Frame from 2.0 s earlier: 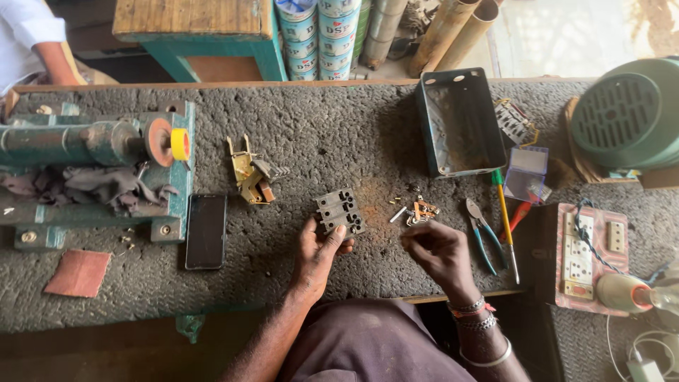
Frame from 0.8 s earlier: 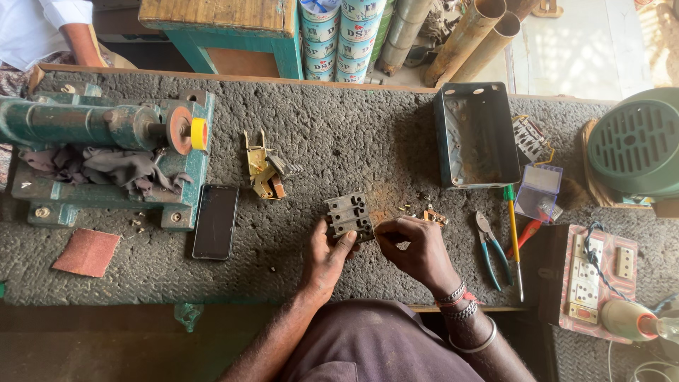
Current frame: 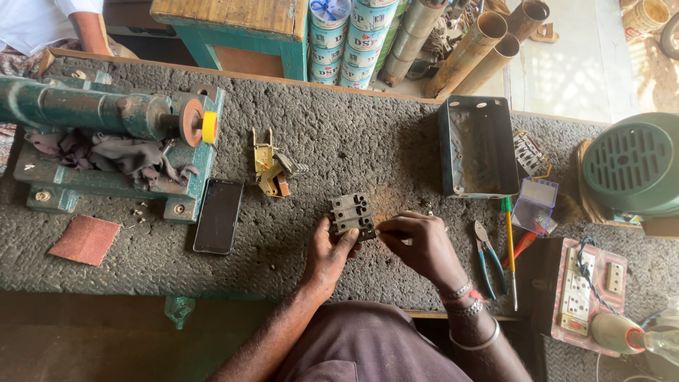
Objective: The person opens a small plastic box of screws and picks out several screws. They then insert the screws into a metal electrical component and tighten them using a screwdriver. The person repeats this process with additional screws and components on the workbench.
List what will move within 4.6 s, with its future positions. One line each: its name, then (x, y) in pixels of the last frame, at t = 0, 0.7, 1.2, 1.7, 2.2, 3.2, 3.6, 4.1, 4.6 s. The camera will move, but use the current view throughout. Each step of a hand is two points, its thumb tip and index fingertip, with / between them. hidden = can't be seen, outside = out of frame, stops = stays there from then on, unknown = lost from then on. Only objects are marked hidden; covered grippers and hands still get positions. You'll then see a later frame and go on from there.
grey-black contactor block with metal base plate: (351, 215) (360, 217) (412, 247) (459, 275) (503, 300) (506, 345) (514, 351) (510, 351) (485, 317)
left hand: (355, 230)/(350, 221) (361, 233)/(359, 225) (439, 263)/(438, 253) (463, 281)/(464, 271) (488, 319)/(489, 305) (501, 351)/(507, 338) (507, 352)/(514, 340) (498, 353)/(510, 343) (476, 321)/(488, 309)
right hand: (383, 235)/(379, 227) (512, 244)/(521, 244) outside outside outside outside outside outside outside

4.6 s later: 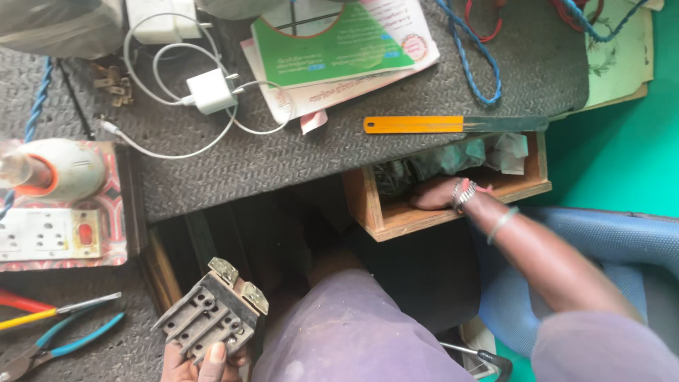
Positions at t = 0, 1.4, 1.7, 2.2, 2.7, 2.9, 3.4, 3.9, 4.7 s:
grey-black contactor block with metal base plate: (212, 314) outside outside outside outside outside outside outside outside
left hand: (219, 344)/(200, 301) outside outside outside outside outside outside outside outside
right hand: (411, 205)/(412, 198) (394, 221)/(397, 215) (415, 220)/(414, 209) outside/(140, 354) unknown

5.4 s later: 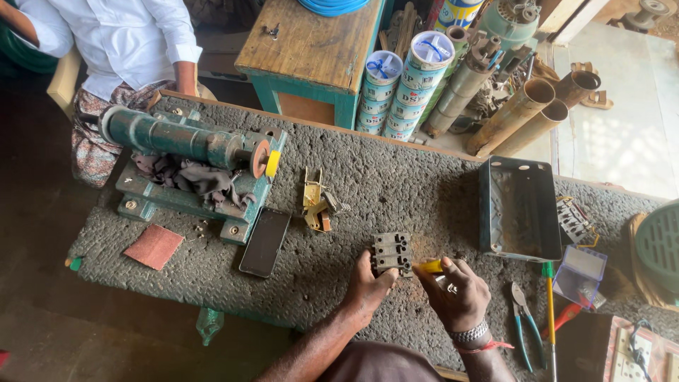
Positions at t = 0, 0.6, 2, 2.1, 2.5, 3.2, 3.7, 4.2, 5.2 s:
grey-black contactor block with metal base plate: (392, 254) (393, 250) (396, 264) (395, 263) (395, 269) (392, 270) (402, 267) (401, 277) (414, 261)
small yellow screwdriver: (429, 266) (422, 267) (439, 275) (445, 277) (451, 277) (454, 282) (533, 286) (473, 316) (490, 317)
left hand: (395, 275)/(389, 258) (396, 273)/(391, 255) (399, 288)/(390, 269) (400, 287)/(392, 268) (401, 296)/(392, 278) (399, 296)/(388, 273) (406, 289)/(394, 271) (405, 311)/(409, 276) (443, 316)/(450, 299)
right hand: (416, 270)/(447, 255) (415, 271)/(436, 259) (420, 283)/(447, 270) (421, 279)/(452, 271) (424, 291)/(451, 278) (420, 292)/(448, 279) (513, 291)/(526, 282) (460, 315)/(462, 311) (463, 315)/(458, 310)

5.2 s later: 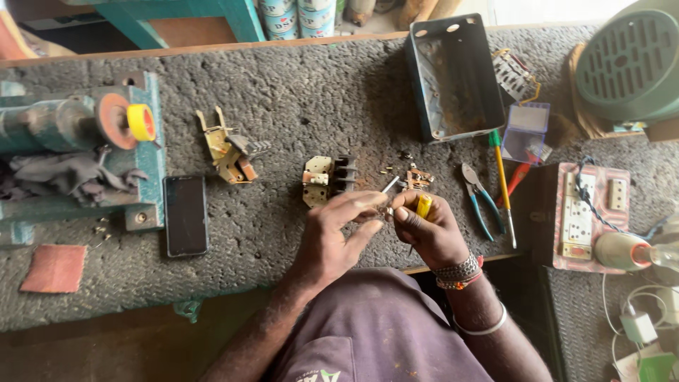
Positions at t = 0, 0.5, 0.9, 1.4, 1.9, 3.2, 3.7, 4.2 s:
grey-black contactor block with metal base plate: (329, 179) (329, 179) (329, 179) (329, 179) (347, 189) (361, 200) (367, 200) (368, 201)
small yellow screwdriver: (421, 210) (436, 171) (454, 174) stops
small metal contact piece: (388, 212) (335, 208) (361, 208) (383, 196) (387, 198) (377, 203) hidden hidden
left hand: (376, 222)/(379, 203) (335, 215)/(336, 195) (357, 215)/(350, 189) (316, 173)/(313, 144) (349, 207)/(313, 156) (371, 235)/(348, 169) (373, 239)/(354, 180) (376, 232)/(354, 181)
right hand: (401, 210)/(395, 207) (432, 176)/(438, 162) (367, 221)/(367, 196) (395, 208)/(391, 200) (394, 208)/(394, 201) (382, 206)/(383, 202) (377, 203)/(383, 200) (374, 203)/(382, 201)

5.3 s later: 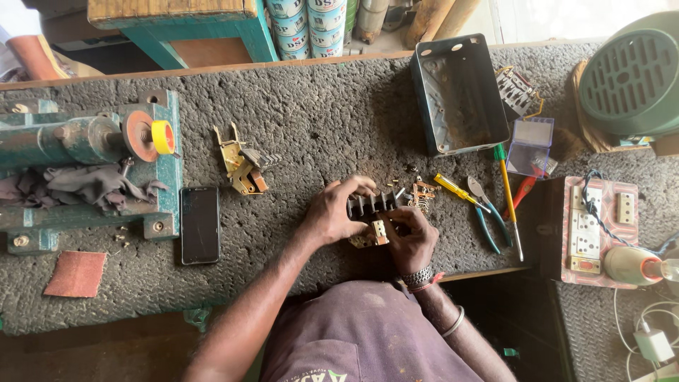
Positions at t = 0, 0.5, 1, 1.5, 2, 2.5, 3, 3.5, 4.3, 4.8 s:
left hand: (375, 231)/(369, 191) (382, 260)/(368, 216) (385, 254)/(366, 215) (386, 250)/(363, 209) (390, 246)/(361, 210) (389, 242)/(363, 209) (389, 239)/(365, 208) (390, 238)/(366, 210) (388, 234)/(368, 208) (393, 239)/(367, 205)
right hand: (385, 217)/(392, 210) (384, 218)/(393, 209) (382, 217)/(390, 209) (381, 232)/(387, 215) (382, 238)/(392, 206) (380, 240)/(393, 202) (381, 239)/(395, 199) stops

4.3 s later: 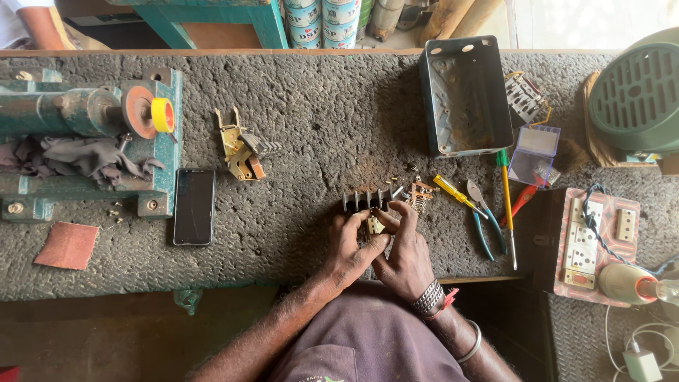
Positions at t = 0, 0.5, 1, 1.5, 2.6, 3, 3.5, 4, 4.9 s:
grey-black contactor block with metal base plate: (369, 211) (370, 207) (372, 199) (372, 196) (373, 197) (372, 195) (376, 192) (376, 193) (378, 206)
left hand: (385, 239)/(366, 211) (390, 244)/(367, 208) (389, 230)/(368, 200) (392, 217)/(381, 204) (365, 202)/(371, 218) (365, 199)/(370, 211) (370, 201)/(378, 208) (367, 197)/(379, 198) (385, 241)/(367, 181)
right hand: (376, 243)/(396, 201) (375, 239)/(396, 200) (371, 238)/(400, 194) (373, 226)/(404, 182) (405, 201)/(435, 179) (407, 197)/(432, 175) (413, 201)/(431, 177) (415, 206)/(420, 183) (454, 194)/(455, 179)

